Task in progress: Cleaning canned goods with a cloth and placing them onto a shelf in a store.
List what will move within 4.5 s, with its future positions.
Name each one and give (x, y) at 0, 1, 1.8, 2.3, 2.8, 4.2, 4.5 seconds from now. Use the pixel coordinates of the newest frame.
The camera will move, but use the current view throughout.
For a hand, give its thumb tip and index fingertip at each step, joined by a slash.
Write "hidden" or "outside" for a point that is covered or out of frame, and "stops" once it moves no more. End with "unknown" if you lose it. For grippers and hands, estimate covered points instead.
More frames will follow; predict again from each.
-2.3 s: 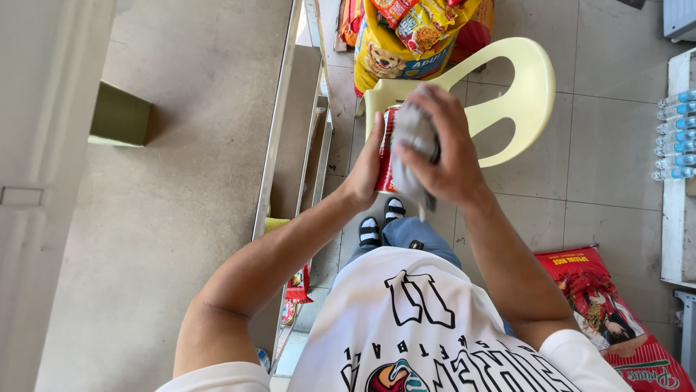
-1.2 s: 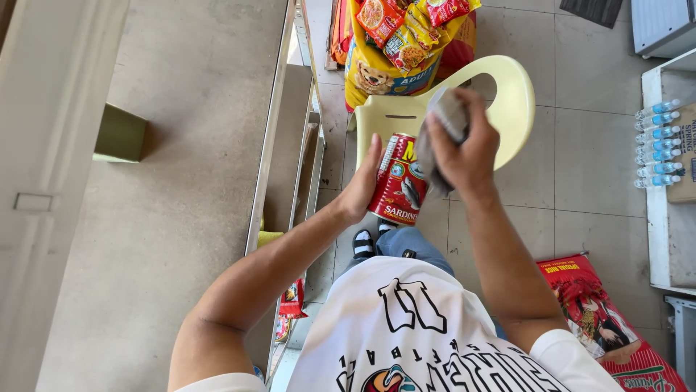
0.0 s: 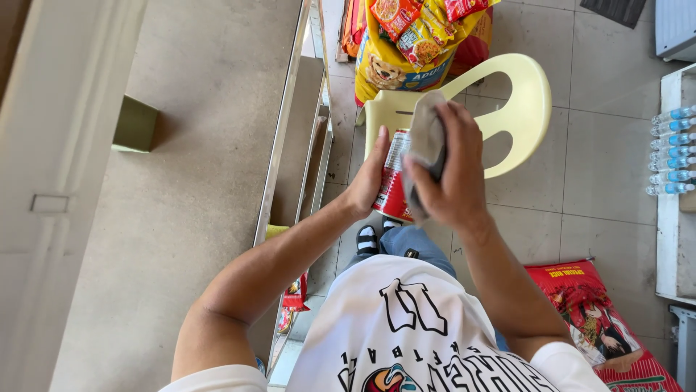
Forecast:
gray cleaning cloth: (426, 150) (434, 190) (391, 193) (441, 135) (400, 188) (466, 148) (395, 196)
left hand: (382, 121)/(418, 152) (396, 134)/(409, 160) (360, 117)/(412, 137) (371, 134)/(400, 160) (362, 127)/(402, 154) (390, 145)/(399, 160) (371, 123)/(412, 155)
right hand: (405, 162)/(435, 106) (429, 209)/(435, 157) (387, 243)/(364, 204) (446, 143)/(438, 109) (406, 237)/(373, 197) (465, 158)/(464, 124) (389, 252)/(360, 218)

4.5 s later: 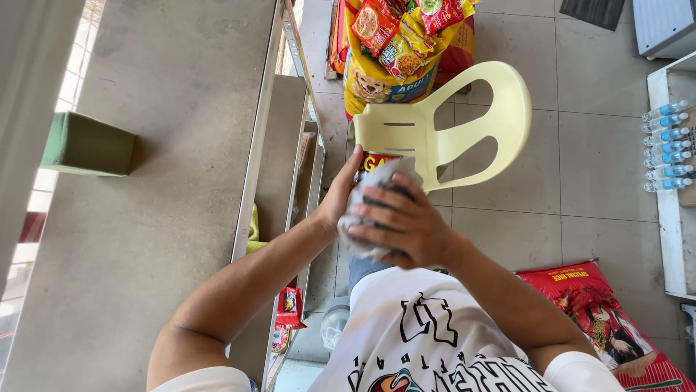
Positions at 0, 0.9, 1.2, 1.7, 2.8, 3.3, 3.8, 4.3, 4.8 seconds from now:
red sardine can: (378, 191) (378, 204) (373, 200) (379, 206) (384, 197) (385, 194) (376, 197) (371, 185) (365, 187)
gray cleaning cloth: (380, 207) (400, 167) (390, 186) (401, 173) (431, 156) (386, 211) (395, 172) (380, 195) (382, 170)
left hand: (353, 138)/(396, 166) (354, 143)/(397, 172) (352, 147)/(396, 172) (352, 144)/(403, 173) (362, 149)/(391, 175) (360, 135)/(401, 173) (352, 137)/(397, 167) (352, 127)/(398, 151) (340, 137)/(380, 157)
right hand: (377, 262)/(347, 230) (380, 203)/(370, 174) (377, 231)/(362, 203) (382, 209)/(374, 177) (432, 156)/(431, 119) (375, 266)/(351, 233) (384, 195)/(373, 167) (353, 255)/(339, 231) (365, 207)/(355, 176)

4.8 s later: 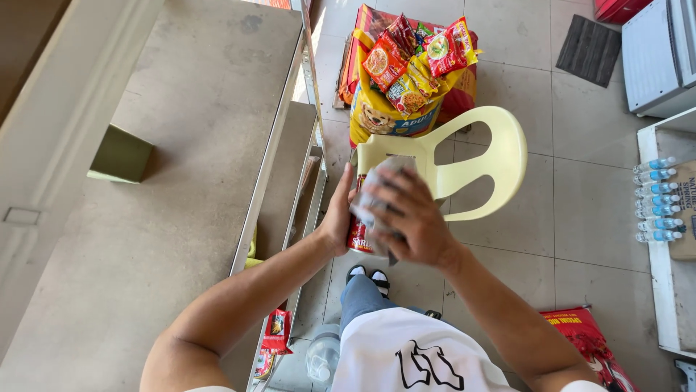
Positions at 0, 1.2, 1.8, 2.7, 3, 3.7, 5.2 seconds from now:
red sardine can: (368, 216) (374, 218) (371, 231) (389, 224) (395, 227) (395, 222) (392, 218)
gray cleaning cloth: (385, 201) (386, 224) (389, 225) (410, 223) (419, 205) (437, 228) (411, 222)
left hand: (347, 168)/(383, 188) (352, 166)/(408, 195) (364, 189)/(388, 202) (407, 256)/(398, 195) (412, 259)/(405, 199) (408, 255)/(401, 195) (411, 250)/(402, 185)
right hand: (368, 235)/(359, 205) (368, 281)/(352, 245) (374, 255)/(364, 217) (400, 237)/(400, 221) (402, 219)/(406, 207) (426, 233)/(423, 224) (399, 237)/(398, 226)

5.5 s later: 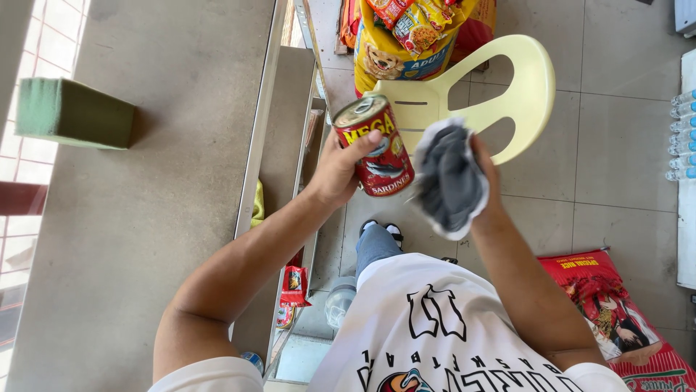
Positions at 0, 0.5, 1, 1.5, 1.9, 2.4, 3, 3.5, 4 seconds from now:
red sardine can: (374, 147) (426, 155) (408, 170) (413, 182) (402, 171) (407, 182) (409, 183) (412, 189) (427, 183)
gray cleaning cloth: (449, 180) (447, 201) (444, 192) (466, 177) (447, 155) (440, 163) (450, 178) (448, 172) (472, 199)
left hand: (380, 136)/(370, 113) (410, 190)/(386, 127) (397, 200)/(404, 138) (400, 202)/(416, 151) (406, 201)/(407, 142) (401, 205)/(411, 151) (399, 207)/(412, 153) (397, 223)/(408, 168) (416, 220)/(410, 158)
right hand: (472, 130)/(463, 146) (483, 132)/(464, 132) (435, 184)/(462, 136) (439, 169)/(478, 110) (429, 178)/(442, 148) (426, 175)/(424, 164) (432, 189)/(451, 191) (431, 173)/(438, 154) (458, 156)/(445, 153)

